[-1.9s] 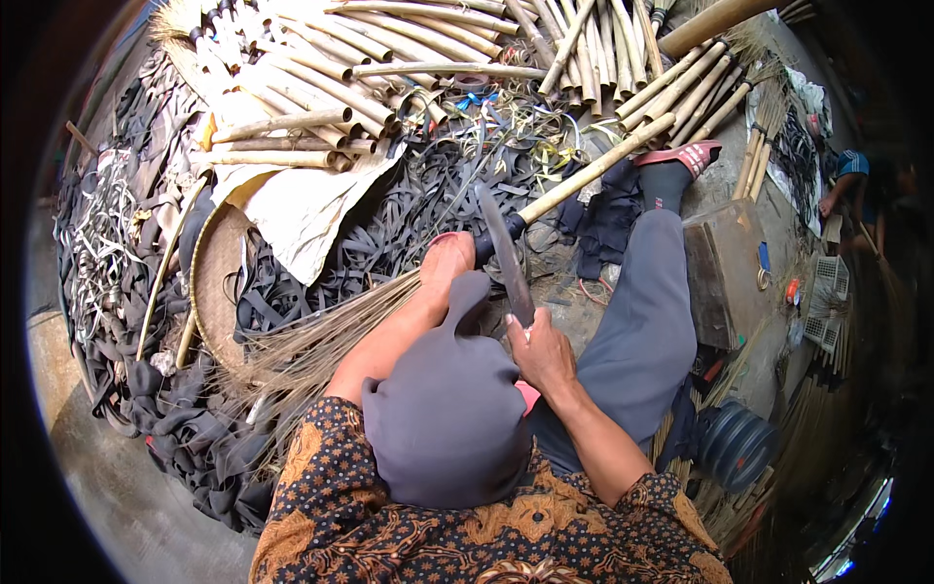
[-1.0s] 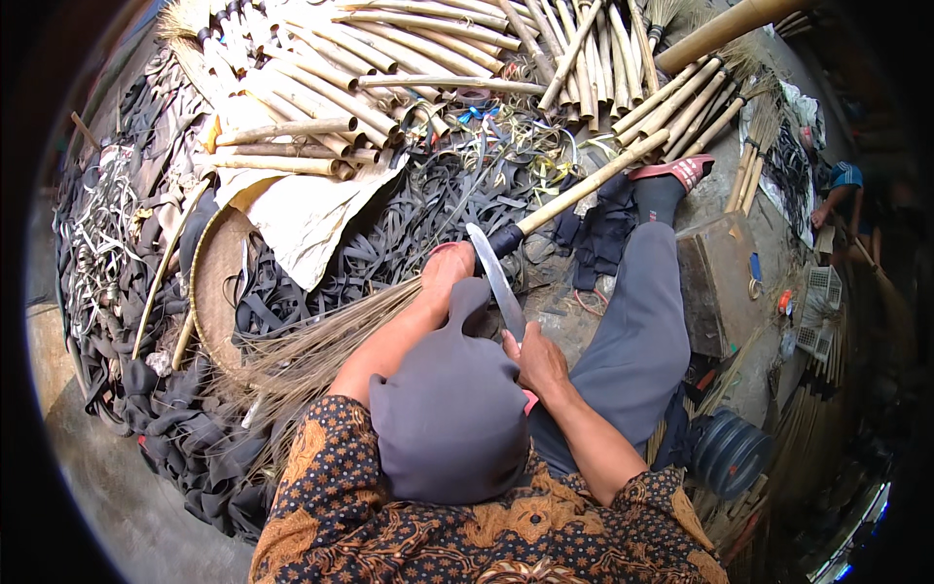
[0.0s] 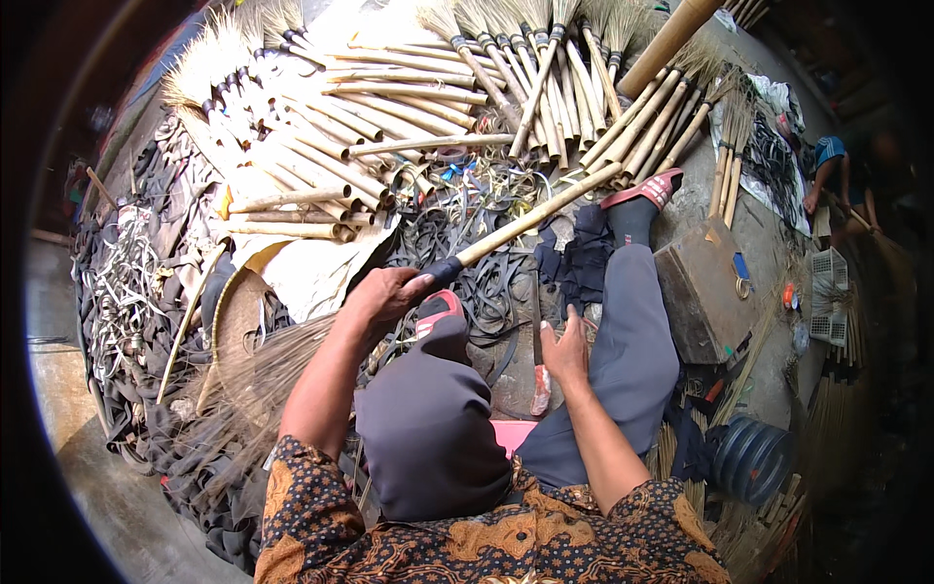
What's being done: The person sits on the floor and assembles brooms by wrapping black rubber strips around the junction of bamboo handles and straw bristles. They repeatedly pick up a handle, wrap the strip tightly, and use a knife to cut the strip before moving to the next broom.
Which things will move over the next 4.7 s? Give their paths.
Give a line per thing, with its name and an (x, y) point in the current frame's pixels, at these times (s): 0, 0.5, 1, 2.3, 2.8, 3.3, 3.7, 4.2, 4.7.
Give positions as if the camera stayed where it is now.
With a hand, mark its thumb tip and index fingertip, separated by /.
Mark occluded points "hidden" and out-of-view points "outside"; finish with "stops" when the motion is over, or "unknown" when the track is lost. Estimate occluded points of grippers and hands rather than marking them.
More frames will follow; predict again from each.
straw broom with bamboo handle: (442, 272) (258, 249) (330, 212) hidden hidden hidden hidden hidden hidden
left hand: (429, 281)/(420, 283) (222, 271)/(212, 206) (607, 390)/(610, 355) unknown
right hand: (544, 326)/(573, 305) (544, 321)/(556, 308) (501, 380)/(512, 357) (515, 326)/(519, 322) (520, 327)/(523, 325) (538, 321)/(539, 317) (676, 322)/(671, 311) (662, 412)/(661, 412) (641, 362)/(642, 363)

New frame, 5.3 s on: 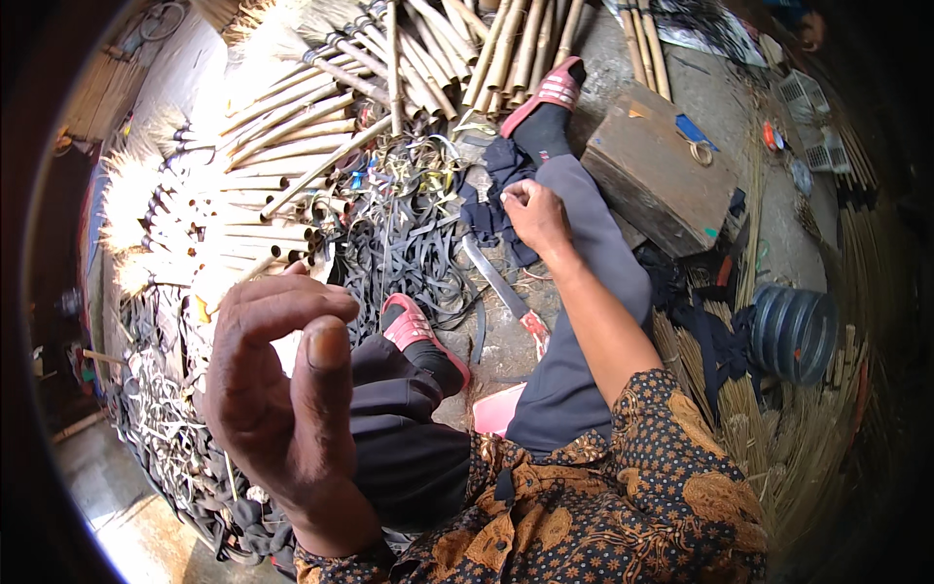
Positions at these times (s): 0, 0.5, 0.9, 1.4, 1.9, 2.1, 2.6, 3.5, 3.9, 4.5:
straw broom with bamboo handle: (393, 44) (393, 44) (393, 44) (393, 44) (393, 44) (393, 44) (393, 44) (393, 44) (393, 44) (391, 17)
wide black rubber strip: hidden (496, 214) (499, 216) (466, 213) (403, 263) (409, 393) (372, 285) (408, 291) (448, 245) (516, 256)
left hand: (333, 325)/(328, 311) (268, 370)/(270, 344) (271, 347)/(271, 342) (324, 280)/(338, 271) (249, 238)/(373, 273) (226, 229)/(313, 216) (344, 287)/(367, 211) (361, 257)/(383, 254) (395, 216)/(391, 225) (400, 139)/(386, 150)
right hand: (506, 197)/(511, 196) (484, 211)/(489, 204) (482, 197)/(492, 197) (485, 159)/(481, 154) (440, 214)/(410, 164) (519, 485)/(495, 410) (400, 269)/(395, 246) (427, 273)/(412, 256) (480, 250)/(479, 235) (501, 258)/(506, 251)

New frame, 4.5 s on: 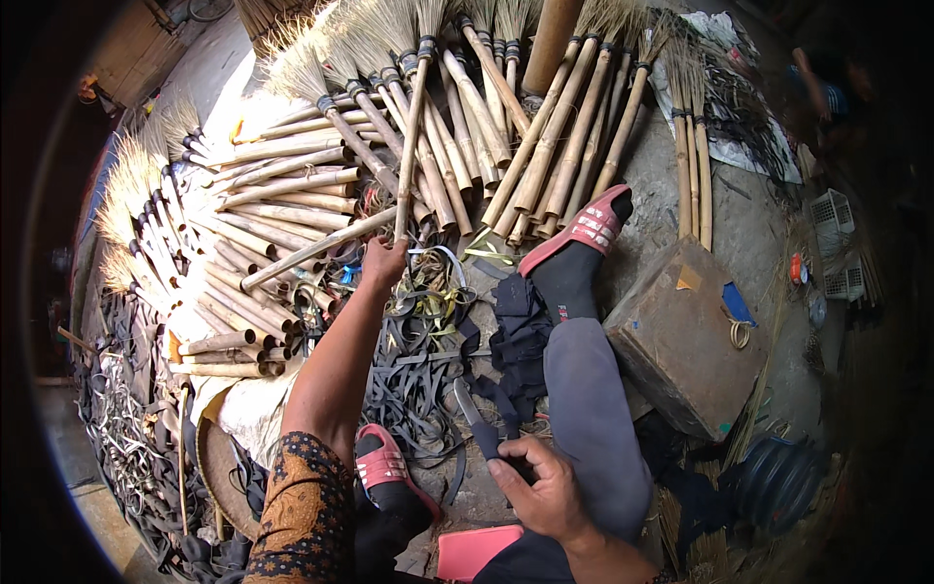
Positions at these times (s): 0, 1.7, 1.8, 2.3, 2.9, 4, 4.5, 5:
straw broom with bamboo handle: (420, 80) (143, 390) (217, 399) (407, 414) (401, 433) (407, 425) (396, 428) (411, 479)
wide black rubber strip: (511, 460) (559, 576) (513, 567) (469, 532) (402, 460) (424, 443) (427, 440) (425, 466)
left hand: (404, 237)/(387, 243) (131, 462)/(104, 446) (220, 461)/(194, 425) (410, 441)/(395, 410) (411, 464)/(387, 431) (389, 454)/(392, 432) (396, 472)/(383, 436) (387, 515)/(402, 481)
right hand: (493, 463)/(500, 453) (564, 560)/(545, 549) (511, 562)/(502, 545) (465, 521)/(461, 502) (394, 448)/(394, 427) (424, 451)/(437, 435) (436, 463)/(446, 463) (425, 456)/(414, 445)

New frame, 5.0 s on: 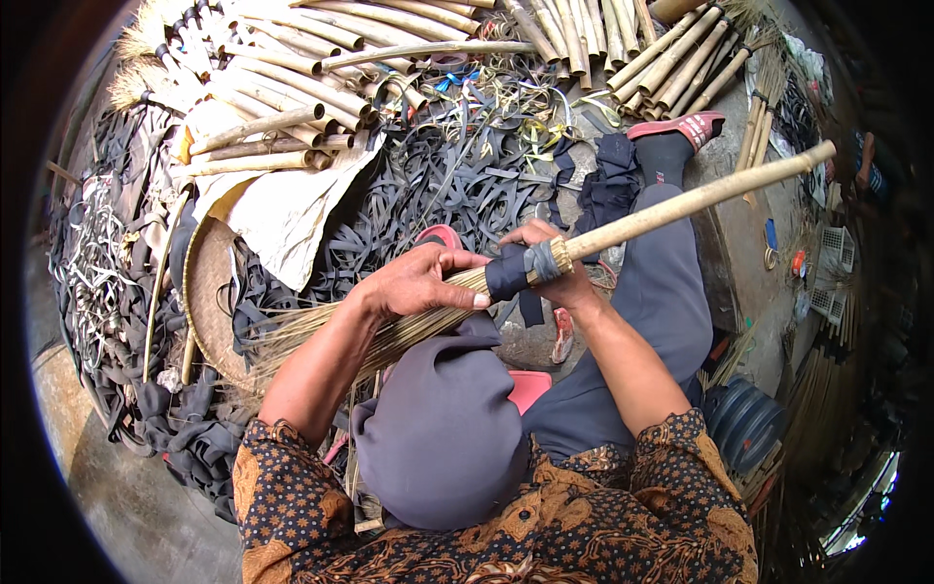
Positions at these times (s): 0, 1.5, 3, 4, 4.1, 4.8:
straw broom with bamboo handle: (537, 263) (511, 230) (573, 77) (496, 235) stops
wide black rubber strip: (509, 273) (506, 158) (574, 131) (499, 279) (499, 277) (510, 263)
left hand: (487, 308)/(499, 277) (466, 273)/(451, 216) (451, 176)/(456, 88) (473, 265)/(466, 247) (470, 263)/(464, 247) (468, 266)/(461, 240)
right hand: (513, 261)/(509, 246) (633, 89)/(557, 63) (647, 156)/(614, 158) (511, 275)/(505, 290) (512, 274)/(506, 289) (531, 256)/(528, 267)

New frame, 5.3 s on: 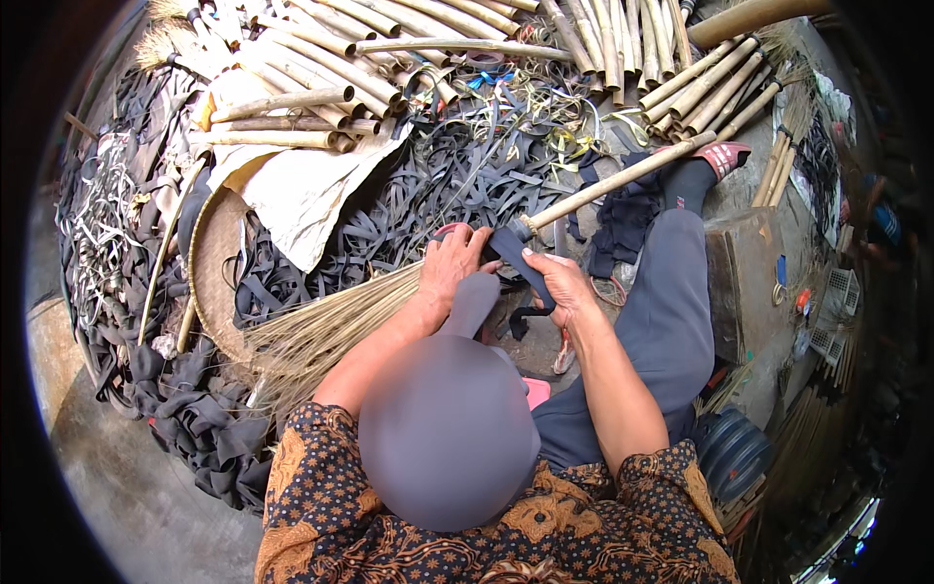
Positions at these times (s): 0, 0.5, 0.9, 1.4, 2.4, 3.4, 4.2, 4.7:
straw broom with bamboo handle: (514, 232) (513, 228) (526, 250) (520, 237) (525, 238) (527, 239) (529, 239) (521, 239)
wide black rubber strip: (520, 263) (515, 249) (514, 263) (513, 249) (538, 255) stops
left hand: (495, 267)/(482, 228) (480, 266)/(473, 239) (513, 289)/(511, 284) (505, 271)/(516, 254) (507, 270)/(512, 235) (512, 268)/(514, 231) (508, 249)/(510, 237) (508, 268)/(500, 232)
right hand: (524, 249)/(523, 264) (525, 259)/(525, 264) (530, 263)/(525, 268) (526, 254)/(526, 269) (552, 266)/(552, 267) (553, 266)/(546, 271) (548, 265)/(542, 275) (560, 266)/(554, 273)

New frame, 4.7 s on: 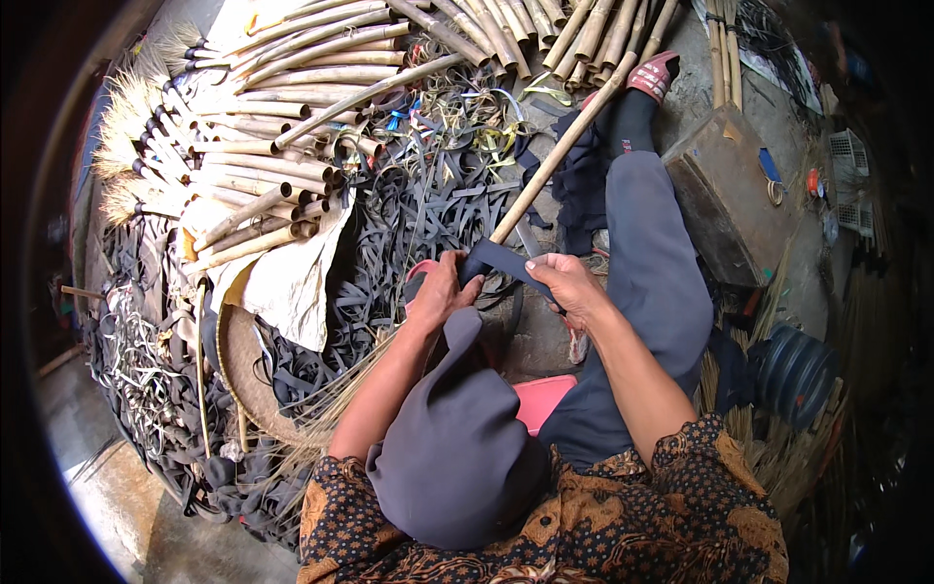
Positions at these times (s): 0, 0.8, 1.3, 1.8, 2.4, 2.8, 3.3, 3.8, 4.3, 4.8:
straw broom with bamboo handle: (485, 253) (487, 260) (479, 258) (471, 257) (478, 263) (469, 260) (478, 273) (471, 267) (475, 271) (475, 261)
wide black rubber strip: (506, 263) (488, 267) (488, 268) (478, 257) (477, 267) (476, 263) (479, 278) (470, 271) (474, 275) (493, 264)
left hand: (482, 285)/(463, 255) (492, 284)/(488, 275) (480, 276)/(465, 251) (475, 270)/(453, 247) (489, 278)/(479, 263) (476, 278)/(459, 247) (487, 302)/(487, 292) (482, 280)/(457, 248) (480, 287)/(463, 262) (474, 268)/(458, 256)
right hand: (527, 264)/(526, 273) (503, 260)/(510, 273) (500, 263)/(496, 277) (490, 256)/(489, 266) (492, 262)/(497, 282) (491, 267)/(486, 281) (494, 273)/(494, 280) (483, 269)/(488, 284) (486, 273)/(492, 281) (514, 259)/(520, 252)

